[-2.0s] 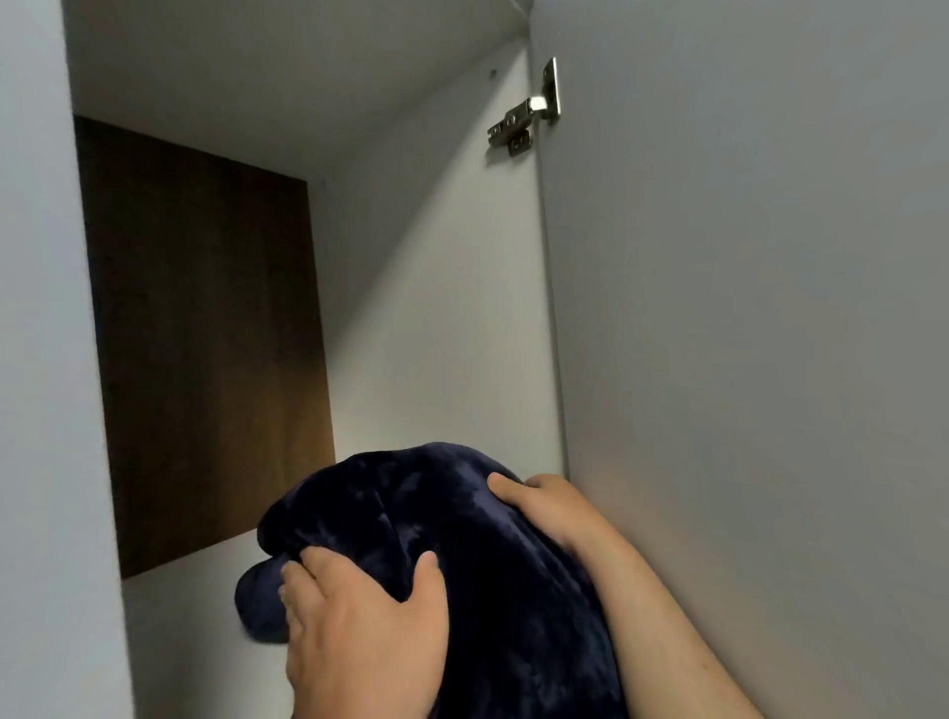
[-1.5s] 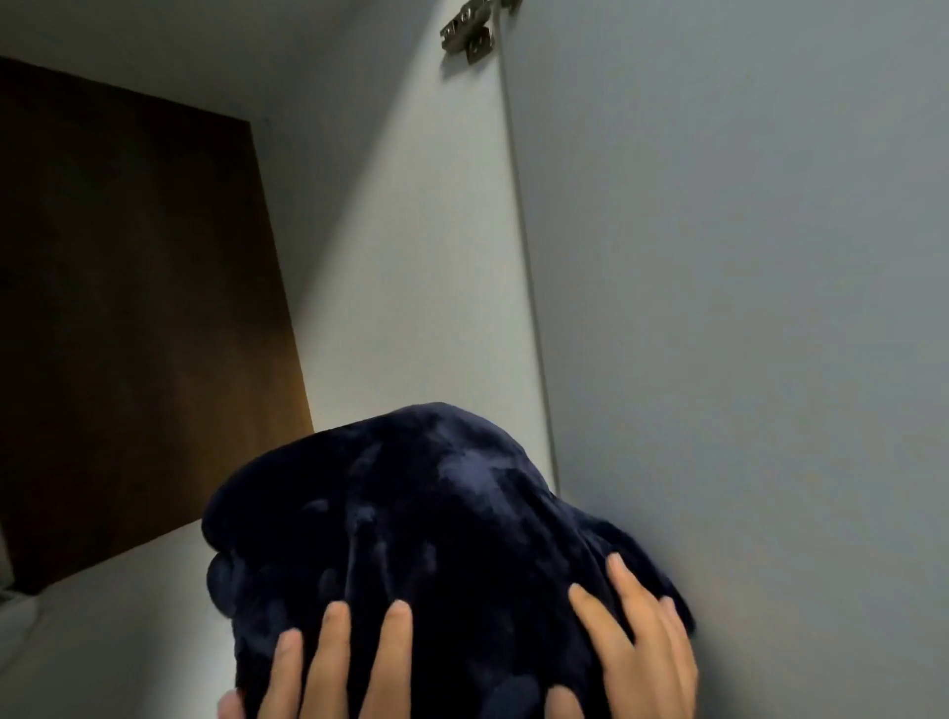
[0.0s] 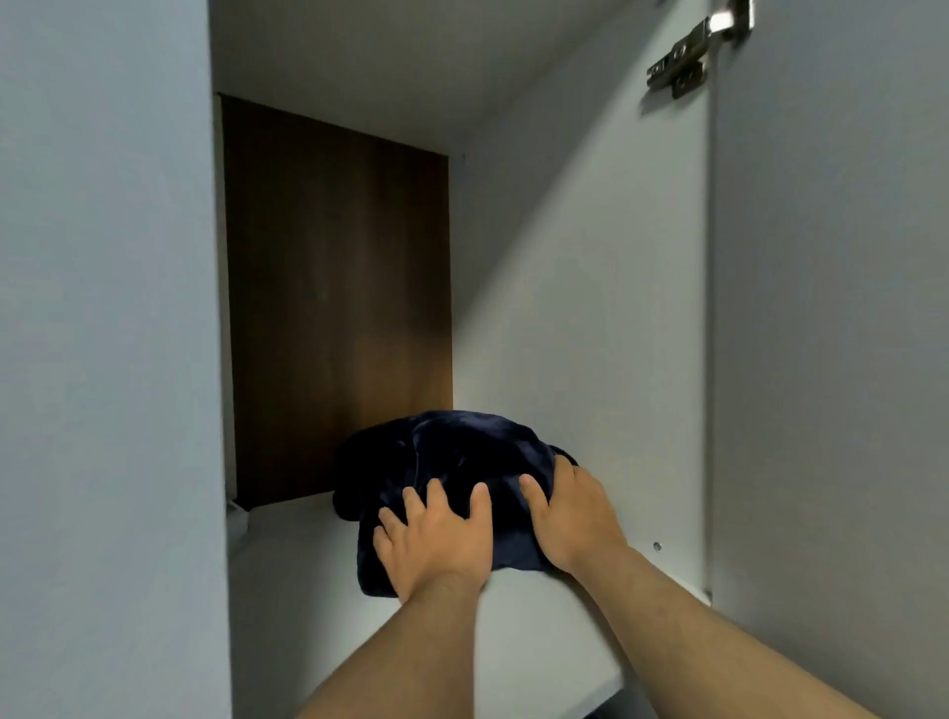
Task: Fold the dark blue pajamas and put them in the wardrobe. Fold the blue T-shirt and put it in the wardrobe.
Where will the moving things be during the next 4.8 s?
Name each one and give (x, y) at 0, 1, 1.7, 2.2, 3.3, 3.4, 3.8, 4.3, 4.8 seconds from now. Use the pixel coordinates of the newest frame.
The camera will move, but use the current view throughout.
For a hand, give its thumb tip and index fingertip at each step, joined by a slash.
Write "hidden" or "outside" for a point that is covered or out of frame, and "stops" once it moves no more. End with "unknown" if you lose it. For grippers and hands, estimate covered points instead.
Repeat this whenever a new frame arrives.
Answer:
dark blue velvet pajamas: (445, 477) (420, 453) (426, 467) (429, 467) hidden hidden hidden hidden hidden
left hand: (479, 484)/(433, 475) (450, 464)/(406, 457) (440, 545)/(366, 530) (543, 584)/(526, 575) unknown
right hand: (528, 474)/(549, 459) (469, 475)/(481, 443) (509, 531)/(532, 490) (621, 601)/(649, 557) unknown

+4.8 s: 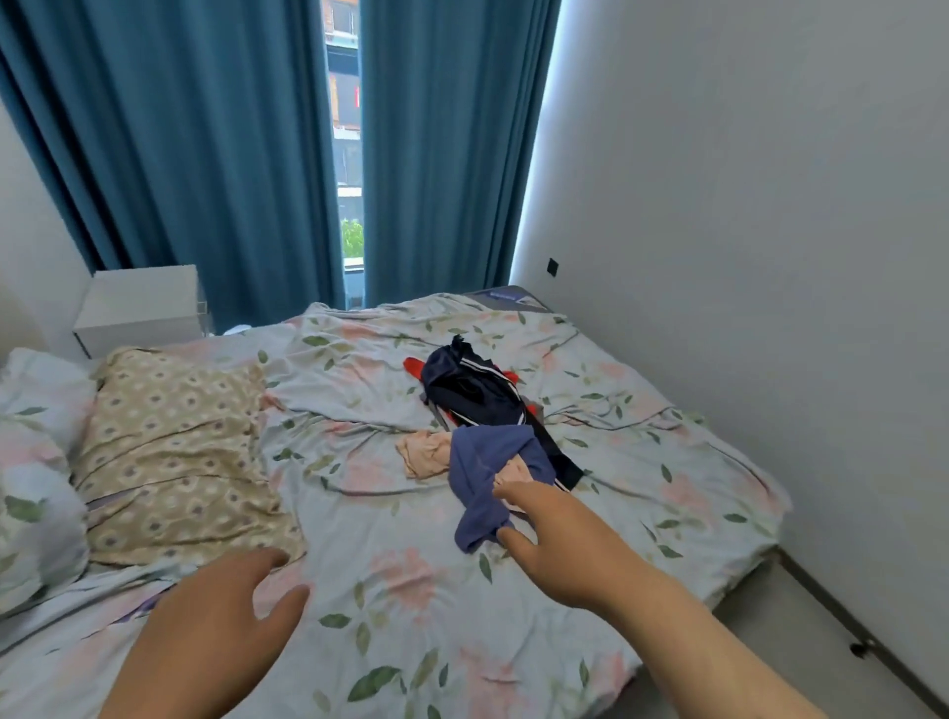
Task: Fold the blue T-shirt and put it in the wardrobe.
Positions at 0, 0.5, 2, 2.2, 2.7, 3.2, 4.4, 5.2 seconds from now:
blue T-shirt with leaf embroidery: (486, 467) (486, 467) (483, 475) (487, 477) (489, 493) (425, 533) (444, 487) (480, 453)
left hand: (310, 572)/(297, 540) (469, 453)/(452, 438) (485, 474)/(478, 461) (483, 476)/(480, 464) (458, 495)/(470, 494) (386, 505)/(397, 498) (400, 440)/(396, 441) (421, 400)/(432, 402)
right hand: (499, 523)/(491, 478) (610, 451)/(603, 432) (499, 463)/(494, 453) (500, 462)/(498, 464) (497, 501)/(495, 505) (443, 500)/(451, 482) (525, 488)/(521, 509) (542, 482)/(534, 495)

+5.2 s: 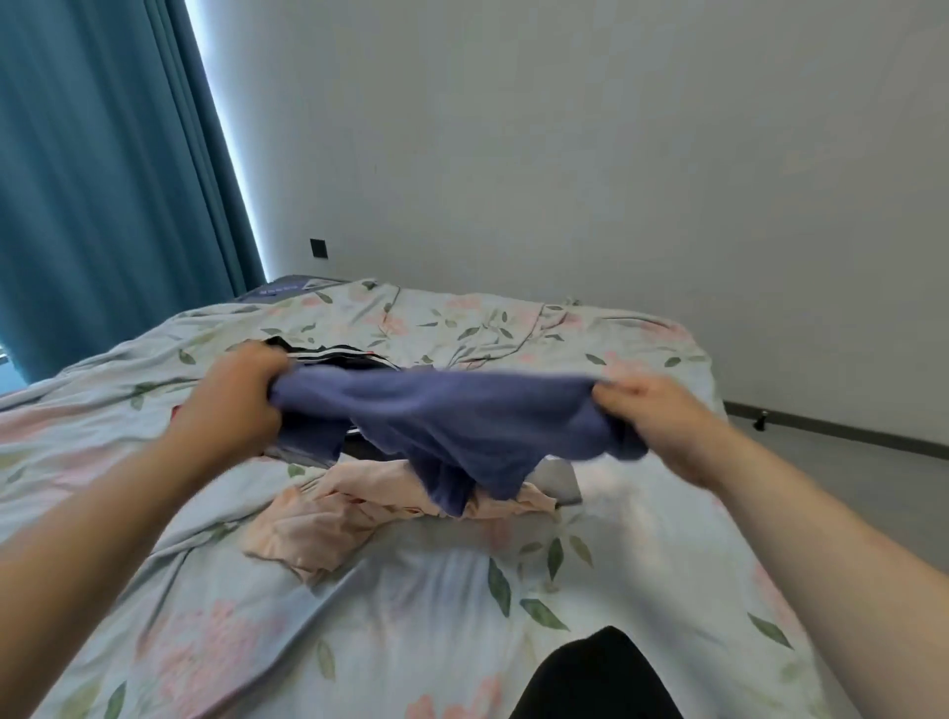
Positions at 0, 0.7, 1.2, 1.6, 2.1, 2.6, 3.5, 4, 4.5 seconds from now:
blue T-shirt with leaf embroidery: (452, 420) (418, 638) (416, 641) (414, 638) (423, 641) (416, 641) (428, 639) (440, 637) (451, 628)
left hand: (261, 403)/(287, 395) (362, 583)/(357, 544) (336, 624)/(349, 620) (298, 654)/(306, 650) (352, 653)/(368, 662) (335, 569)/(354, 573) (387, 615)/(373, 623) (428, 584)/(434, 583) (361, 663)/(375, 655)
right hand: (592, 388)/(594, 418) (512, 570)/(509, 535) (526, 563)/(533, 575) (502, 611)/(529, 619) (509, 579)/(514, 597) (505, 554)/(527, 592) (536, 514)/(519, 535) (471, 584)/(461, 539) (534, 554)/(517, 549)

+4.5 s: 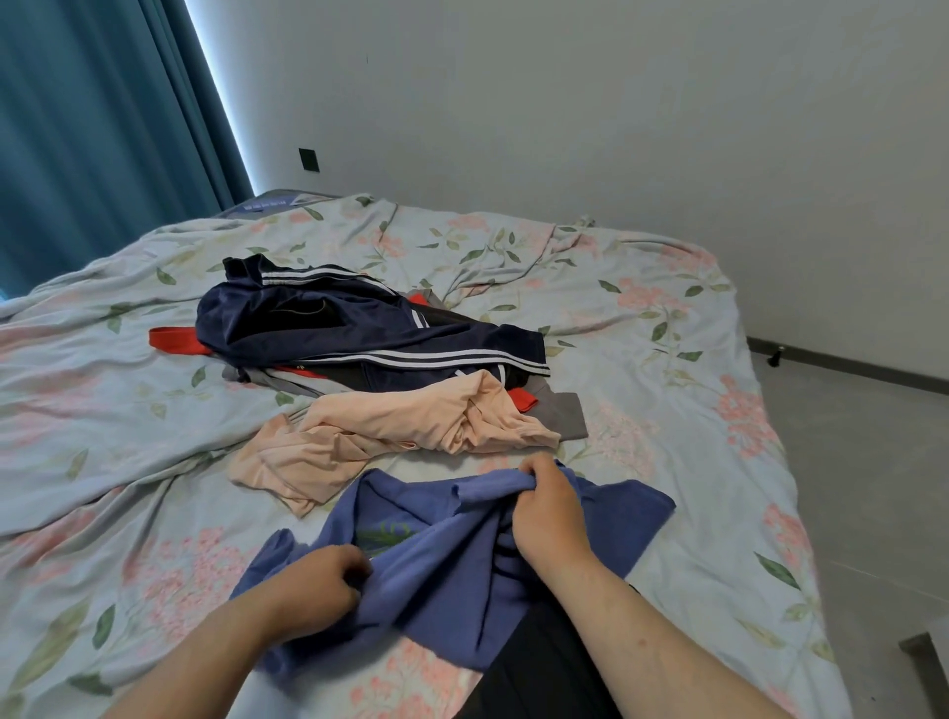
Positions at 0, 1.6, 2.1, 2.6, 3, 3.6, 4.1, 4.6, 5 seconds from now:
blue T-shirt with leaf embroidery: (445, 563) (419, 592) (429, 599) (419, 603) (418, 597) (422, 602) (349, 606) (375, 487) (524, 312)
left hand: (351, 594)/(367, 586) (266, 638)/(340, 670) (388, 661)/(352, 669) outside (166, 688)/(184, 678) (341, 649)/(311, 651) (224, 524)/(248, 504) (305, 377)/(311, 369) (346, 19)/(298, 37)
right hand: (535, 492)/(516, 487) (500, 564)/(494, 559) (491, 569)/(481, 556) (484, 577)/(486, 566) (491, 534)/(485, 535) (482, 563)/(500, 566) (364, 633)/(358, 641) (481, 320)/(489, 340) (646, 31)/(670, 67)

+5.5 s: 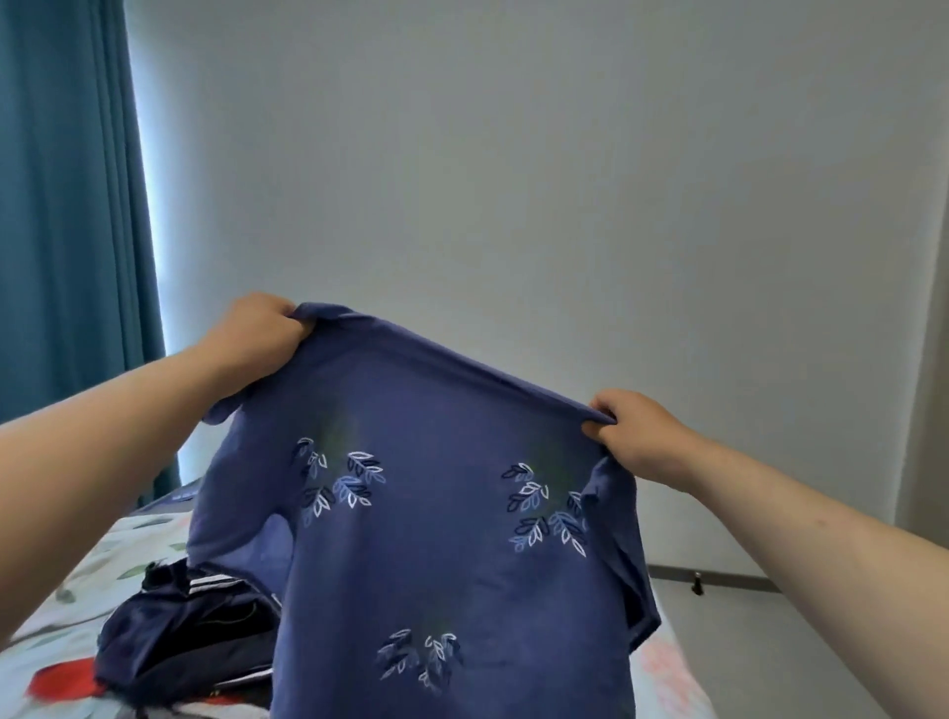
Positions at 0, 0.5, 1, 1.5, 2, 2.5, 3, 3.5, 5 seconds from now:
blue T-shirt with leaf embroidery: (437, 541) (496, 520) (532, 542) (497, 528) (590, 570) (492, 595) (538, 584) (586, 574) (591, 642)
left hand: (303, 320)/(313, 340) (313, 301)/(321, 317) (371, 295)/(372, 306) (503, 345)/(523, 338) (549, 609)/(575, 601) (496, 471)/(510, 478) (528, 539)/(518, 535) (469, 641)/(492, 651) (455, 518)/(453, 529)
right hand: (592, 424)/(597, 433) (643, 393)/(634, 410) (656, 417)/(649, 421) (500, 432)/(497, 433) (571, 408)/(577, 425) (541, 548)/(525, 489) (574, 455)/(557, 463) (621, 417)/(621, 426) (696, 534)/(721, 552)

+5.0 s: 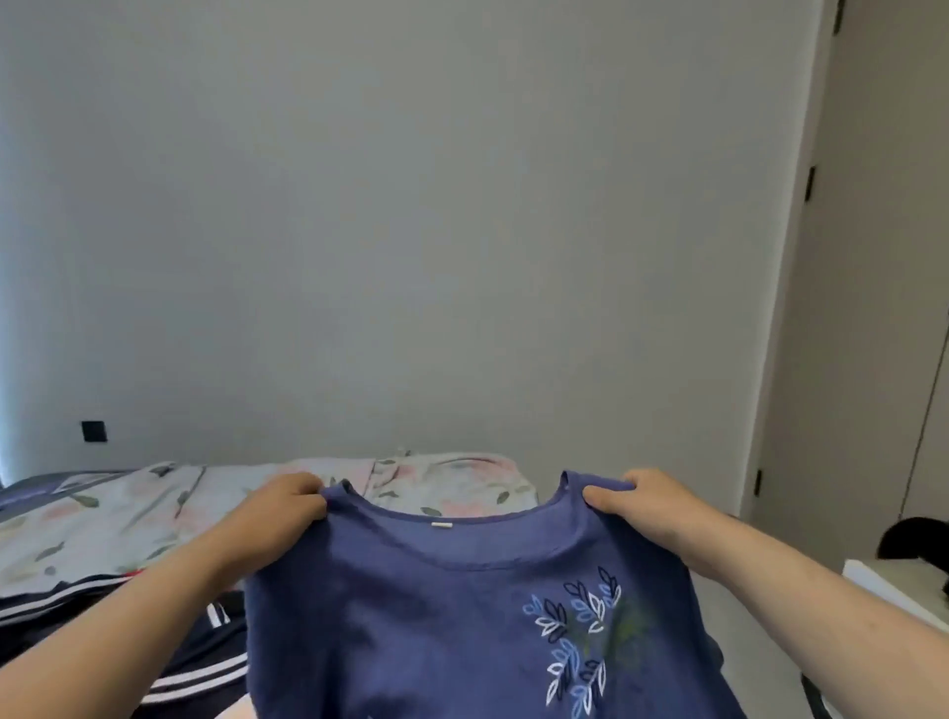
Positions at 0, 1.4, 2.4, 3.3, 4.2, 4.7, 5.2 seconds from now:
blue T-shirt with leaf embroidery: (474, 630) (428, 706) (426, 667) (430, 674) (426, 672) (420, 680) (438, 693)
left hand: (317, 508)/(316, 521) (341, 573)/(327, 590) (506, 640)/(489, 608) (509, 642)/(491, 610) (509, 641)/(491, 610) (474, 627)/(469, 601) (405, 683)/(405, 659)
right hand: (585, 496)/(610, 513) (494, 568)/(503, 569) (546, 624)/(537, 616) (582, 593)/(578, 606) (564, 601)/(576, 571) (516, 633)/(517, 603) (505, 633)/(512, 605)

